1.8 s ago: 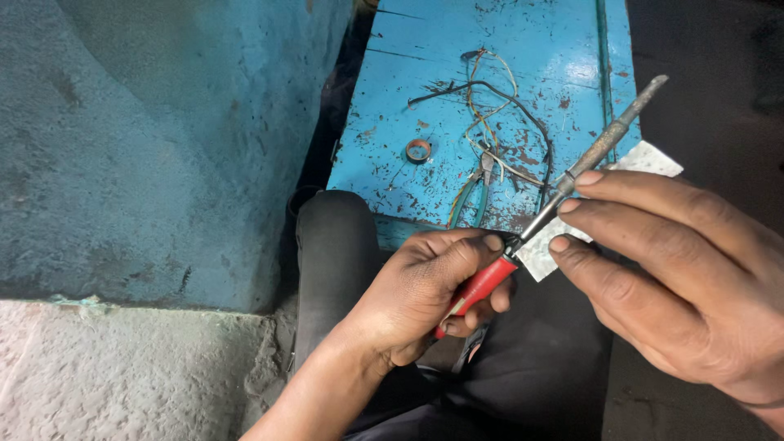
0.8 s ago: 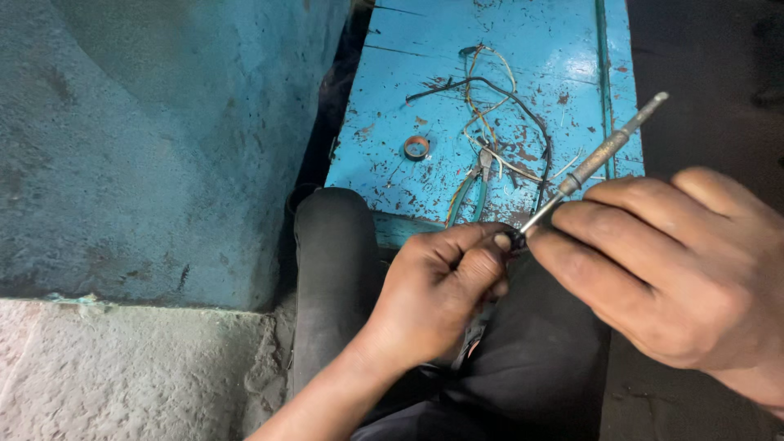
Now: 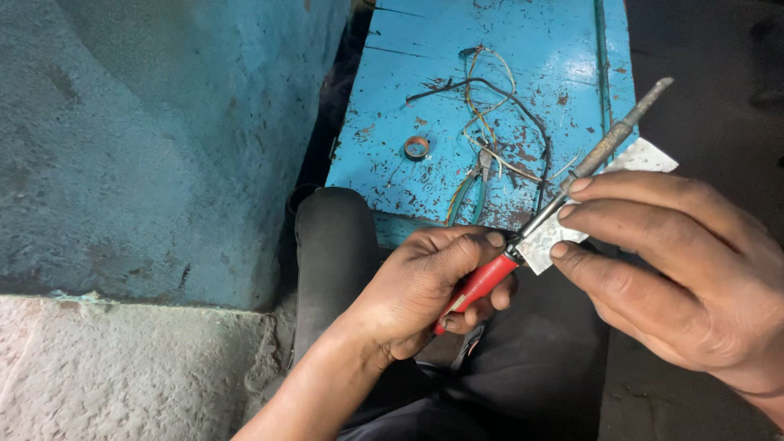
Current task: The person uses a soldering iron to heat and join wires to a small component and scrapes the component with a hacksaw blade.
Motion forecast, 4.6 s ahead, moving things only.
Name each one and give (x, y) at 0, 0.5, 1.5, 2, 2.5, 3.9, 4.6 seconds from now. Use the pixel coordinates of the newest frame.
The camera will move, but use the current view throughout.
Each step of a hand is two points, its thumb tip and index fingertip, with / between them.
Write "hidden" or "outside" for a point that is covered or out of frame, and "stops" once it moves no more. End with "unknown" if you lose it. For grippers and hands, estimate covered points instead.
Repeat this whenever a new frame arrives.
red-handled soldering iron: (568, 186) (574, 191) (577, 196) (585, 205) (578, 196) stops
flat metal hacksaw blade piece: (597, 206) (599, 209) (629, 215) (615, 223) (614, 216) (614, 210) (614, 208)
left hand: (491, 236)/(503, 274) (495, 241)/(504, 277) (498, 262)/(524, 238) (499, 265)/(524, 237) (498, 257)/(521, 235) (488, 248)/(521, 228) (492, 247)/(521, 263)
right hand: (555, 258)/(563, 251) (568, 271)/(557, 256) (586, 267)/(578, 256) (581, 267)/(573, 262) (574, 283)/(559, 271) (575, 269)/(565, 256) (569, 283)/(552, 271)

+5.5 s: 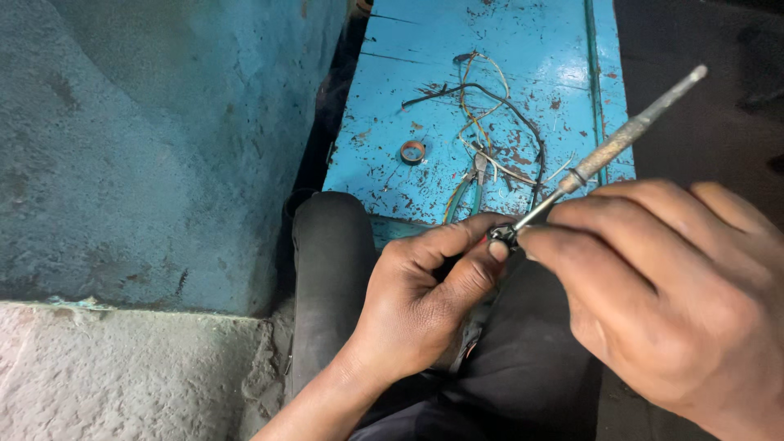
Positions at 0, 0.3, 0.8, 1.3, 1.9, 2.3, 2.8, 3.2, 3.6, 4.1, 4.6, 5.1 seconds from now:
red-handled soldering iron: (570, 183) (553, 181) (560, 186) (561, 189) (567, 189) (551, 177) (520, 152) (530, 157) (546, 202) (562, 216) (566, 215) (571, 219)
flat metal hacksaw blade piece: (612, 203) (614, 201) (593, 206) (589, 207) (587, 214) (570, 217) (593, 231) (592, 258) (666, 273) (610, 268) (599, 280) (595, 300)
left hand: (499, 256)/(512, 230) (479, 244)/(510, 244) (481, 238)/(503, 264) (482, 237)/(500, 270) (489, 247)/(518, 240) (482, 241)/(510, 231) (479, 236)/(485, 205) (485, 239)/(484, 206) (501, 274)/(486, 230) (508, 272)/(499, 224) stops
right hand: (555, 246)/(541, 227) (562, 248)/(577, 237) (557, 283)/(544, 267) (554, 285)/(536, 263) (547, 274)/(537, 253) (568, 232)/(548, 220) (598, 228)/(604, 201) (612, 276)/(575, 242) (669, 263)/(666, 245) (603, 270)/(611, 268) (578, 278)/(590, 277) (568, 298)/(590, 287)

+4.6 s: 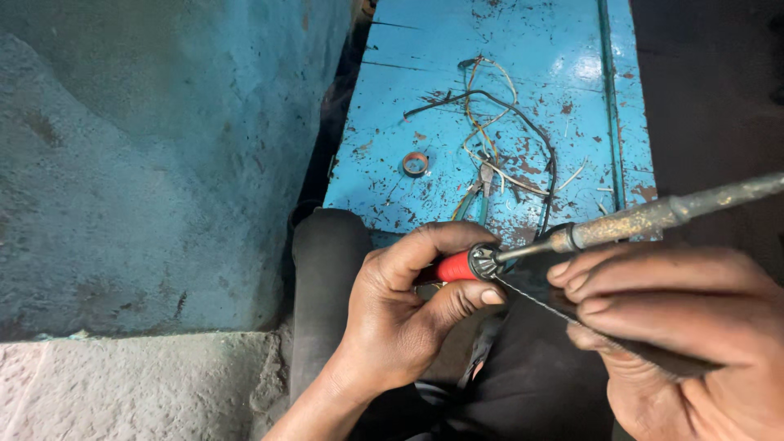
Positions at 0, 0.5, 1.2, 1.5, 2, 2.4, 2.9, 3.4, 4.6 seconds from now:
red-handled soldering iron: (562, 240) (567, 245) (562, 240) (560, 239) (549, 238) (563, 235) (556, 227) (543, 212) (543, 205)
flat metal hacksaw blade piece: (594, 318) (590, 339) (595, 332) (584, 339) (570, 257) (618, 304) (602, 302) (549, 298) (546, 292)
left hand: (502, 300)/(488, 246) (503, 298)/(490, 247) (499, 299)/(488, 244) (498, 296)/(486, 245) (498, 285)/(480, 251) (503, 297)/(488, 255) (493, 285)/(490, 242) (487, 280)/(486, 240) (484, 274)/(482, 233)
right hand: (570, 317)/(585, 313) (562, 337)/(585, 324) (578, 342)/(591, 316) (550, 341)/(582, 324) (544, 250)/(571, 235) (605, 303)/(625, 287) (607, 361)/(605, 329) (556, 312)/(573, 276) (542, 309)/(561, 271)

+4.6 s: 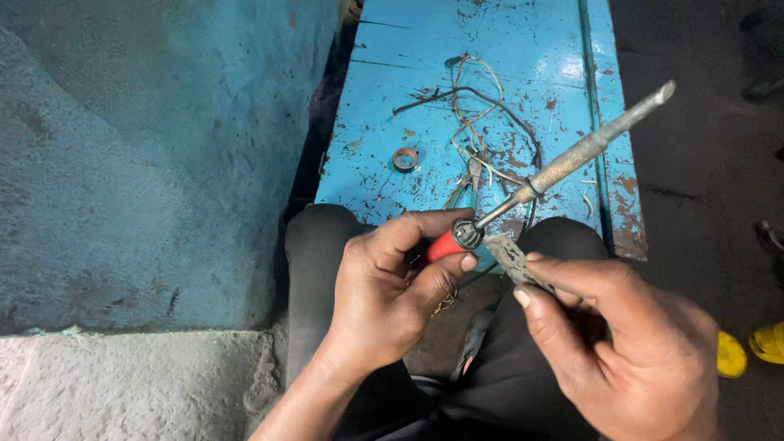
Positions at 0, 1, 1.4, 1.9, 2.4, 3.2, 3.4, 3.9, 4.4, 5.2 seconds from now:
red-handled soldering iron: (526, 192) (522, 198) (523, 211) (526, 228) (511, 204) (539, 213) (541, 211) (552, 213) (520, 188) (536, 190)
flat metal hacksaw blade piece: (529, 276) (529, 272) (522, 274) (501, 294) (526, 266) (556, 249) (561, 242) (544, 246) (498, 244) (543, 251)
left hand: (470, 261)/(468, 221) (470, 260)/(475, 223) (467, 262)/(465, 224) (450, 252)/(447, 224) (462, 258)/(476, 230) (472, 261)/(489, 232) (471, 261)/(488, 232) (475, 263)/(483, 230) (462, 250)/(464, 215) (473, 256)/(489, 228)
right hand: (526, 293)/(543, 255) (528, 285)/(541, 253) (526, 285)/(536, 247) (490, 286)/(475, 259) (542, 266)/(548, 248) (545, 275)/(524, 254) (552, 275)/(525, 252) (544, 263)/(519, 247) (529, 242)/(505, 222) (539, 270)/(546, 238)

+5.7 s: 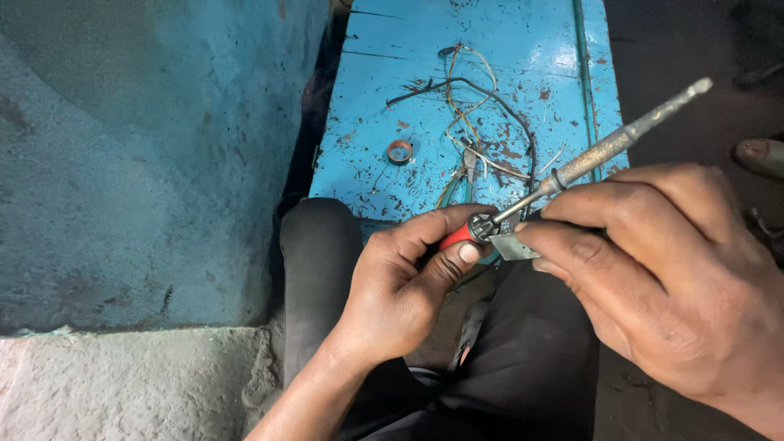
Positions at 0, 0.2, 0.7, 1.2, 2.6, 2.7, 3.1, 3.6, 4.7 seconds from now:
red-handled soldering iron: (550, 184) (545, 181) (546, 184) (545, 183) (542, 187) (547, 191) (554, 192) (557, 194) (568, 206)
flat metal hacksaw blade piece: (539, 244) (535, 242) (512, 239) (557, 243) (561, 250) (557, 250) (550, 251) (547, 261) (544, 249)
left hand: (479, 250)/(492, 217) (480, 247)/(487, 214) (480, 247)/(477, 207) (478, 251)/(491, 217) stops
right hand: (543, 252)/(526, 220) (530, 255)/(516, 221) (523, 249)/(529, 229) (557, 253)/(544, 234) (555, 263)/(554, 216) (552, 265)/(553, 220) (558, 258)/(541, 232) (551, 271)/(532, 237) (535, 265)/(533, 229)

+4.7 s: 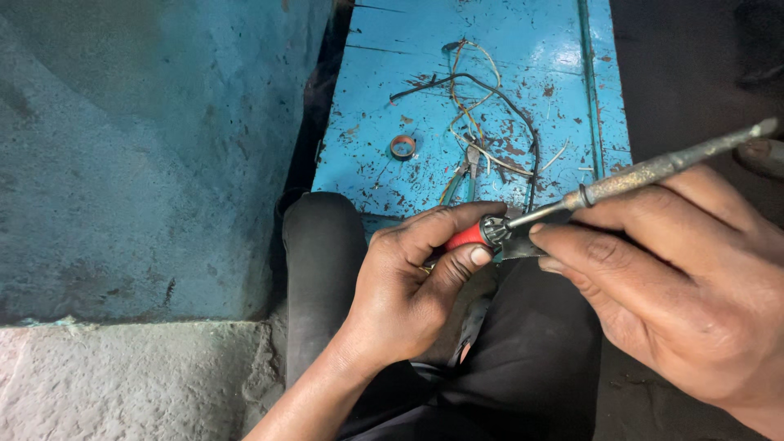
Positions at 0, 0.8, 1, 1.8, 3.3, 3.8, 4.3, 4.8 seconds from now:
red-handled soldering iron: (575, 200) (546, 181) (558, 190) (567, 192) (584, 180) (585, 181) (593, 185) (593, 187)
flat metal hacksaw blade piece: (551, 243) (556, 249) (562, 254) (556, 250) (581, 241) (585, 242) (574, 239) (570, 238)
left hand: (491, 250)/(498, 207) (478, 246)/(489, 208) (484, 250)/(501, 210) (488, 246)/(501, 210) (496, 240)/(517, 209) stops
right hand: (542, 258)/(540, 222) (557, 258)/(553, 219) (564, 264)/(555, 226) (557, 260)/(532, 230) (574, 246)/(543, 219) (573, 249)/(547, 222) (560, 246)/(558, 217) (561, 244)/(566, 218)

